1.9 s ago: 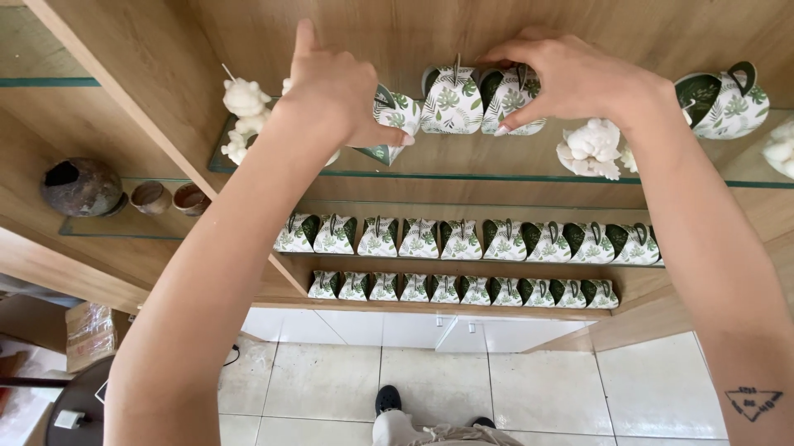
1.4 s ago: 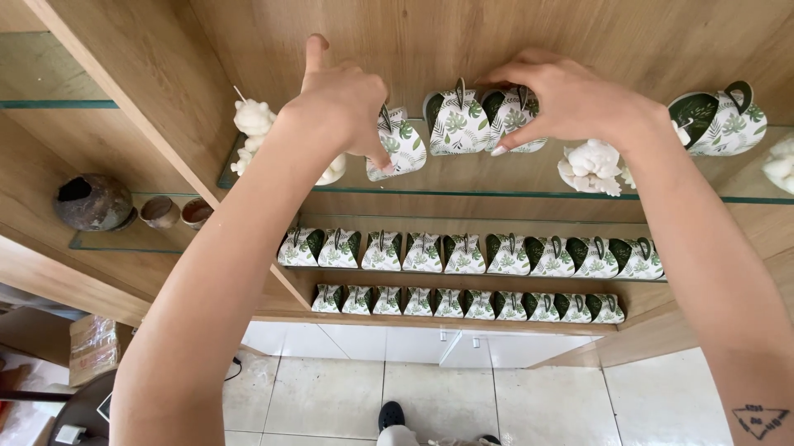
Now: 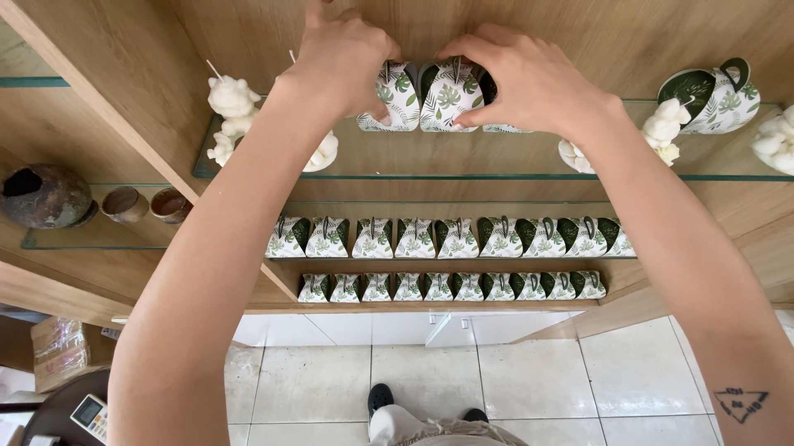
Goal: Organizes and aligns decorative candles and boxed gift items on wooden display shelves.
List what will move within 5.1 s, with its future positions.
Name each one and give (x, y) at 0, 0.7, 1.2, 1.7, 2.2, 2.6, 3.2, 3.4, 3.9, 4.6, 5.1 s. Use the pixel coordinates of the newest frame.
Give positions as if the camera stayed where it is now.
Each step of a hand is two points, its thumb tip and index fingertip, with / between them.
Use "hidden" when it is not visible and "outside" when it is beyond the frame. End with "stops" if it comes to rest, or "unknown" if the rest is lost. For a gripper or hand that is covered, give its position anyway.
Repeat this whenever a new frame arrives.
small leaf-print gift box: (500, 111) (500, 111) (500, 111) (500, 111) (519, 103) (516, 97) (511, 95) (501, 102) (496, 100) (491, 101) (491, 105)
left hand: (379, 127)/(392, 64) (382, 127)/(396, 62) (383, 125)/(398, 64) (380, 128)/(399, 68) (379, 132)/(390, 58) (388, 125)/(395, 56) (398, 131)/(403, 59) (401, 136)/(405, 66) (404, 133)/(407, 63) (404, 134)/(406, 72) (407, 135)/(411, 71)
right hand: (459, 128)/(447, 58) (460, 128)/(448, 53) (461, 125)/(445, 55) (461, 128)/(444, 56) (527, 135)/(519, 37) (519, 127)/(519, 44) (501, 128)/(497, 42) (479, 128)/(472, 51) (463, 136)/(463, 59) (462, 134)/(467, 65) (461, 138)/(464, 70)

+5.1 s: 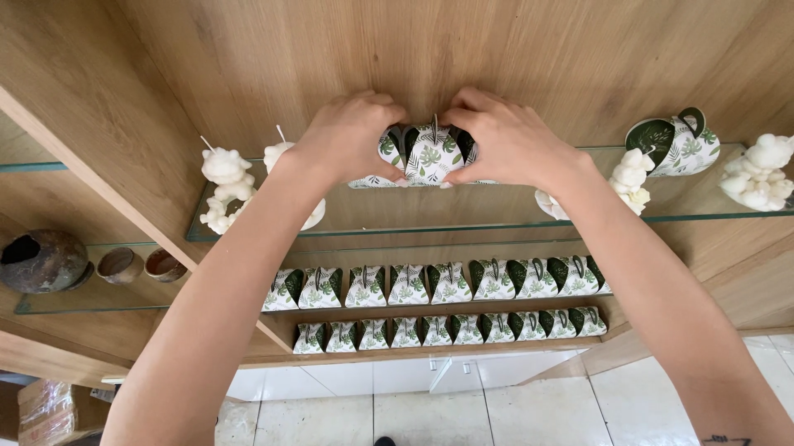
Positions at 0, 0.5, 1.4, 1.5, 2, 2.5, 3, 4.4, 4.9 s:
small leaf-print gift box: (475, 155) (476, 153) (488, 151) (489, 151) (490, 149) (491, 149) (491, 148) (501, 153) (501, 153)
right hand: (449, 187)/(448, 125) (450, 187)/(446, 123) (492, 183)/(485, 120) (493, 182)/(487, 119) (493, 184)/(489, 116) (493, 182)/(488, 115) (491, 187)/(488, 115) outside/(580, 429) outside

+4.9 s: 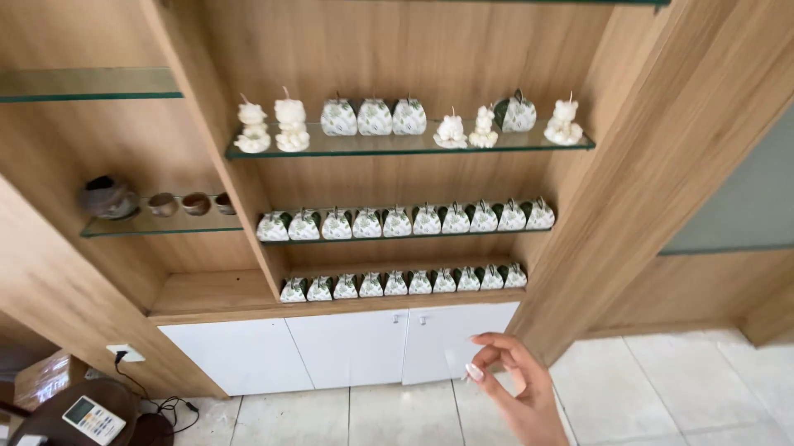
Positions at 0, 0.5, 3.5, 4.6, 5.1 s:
larger leaf-print gift box: hidden (139, 86) (139, 86) outside outside
right hand: (474, 375)/(476, 345) outside (378, 282)/(366, 255) outside outside

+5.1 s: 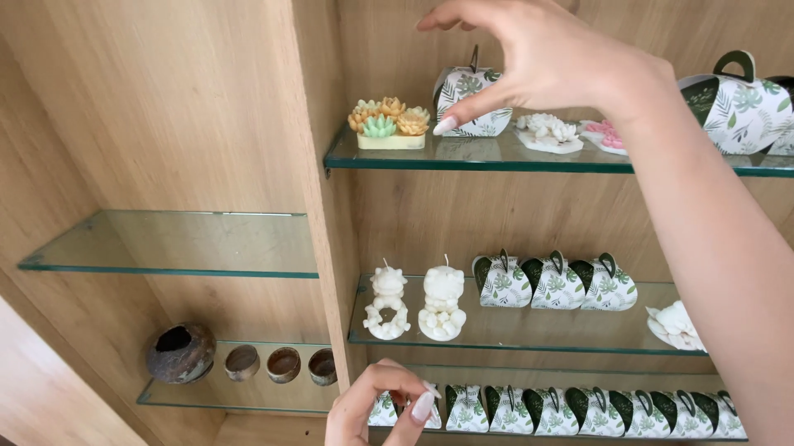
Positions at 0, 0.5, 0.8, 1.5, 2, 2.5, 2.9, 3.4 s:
orange and green succulent candle: (390, 125) (405, 122) (407, 122) (403, 123) (397, 126) stops
left hand: (424, 400)/(414, 393) (428, 401)/(421, 394) (431, 409)/(425, 401) (423, 415)/(416, 406) (423, 415)/(416, 408) (421, 411)/(415, 406) (428, 410)/(424, 407) (430, 419)/(422, 412)
right hand: (446, 126)/(428, 22) (400, 142)/(402, 82) (388, 142)/(407, 85) (383, 147)/(419, 84) (374, 149)/(407, 90) (378, 153)/(408, 96) (380, 154)/(410, 95) (382, 147)/(395, 80)

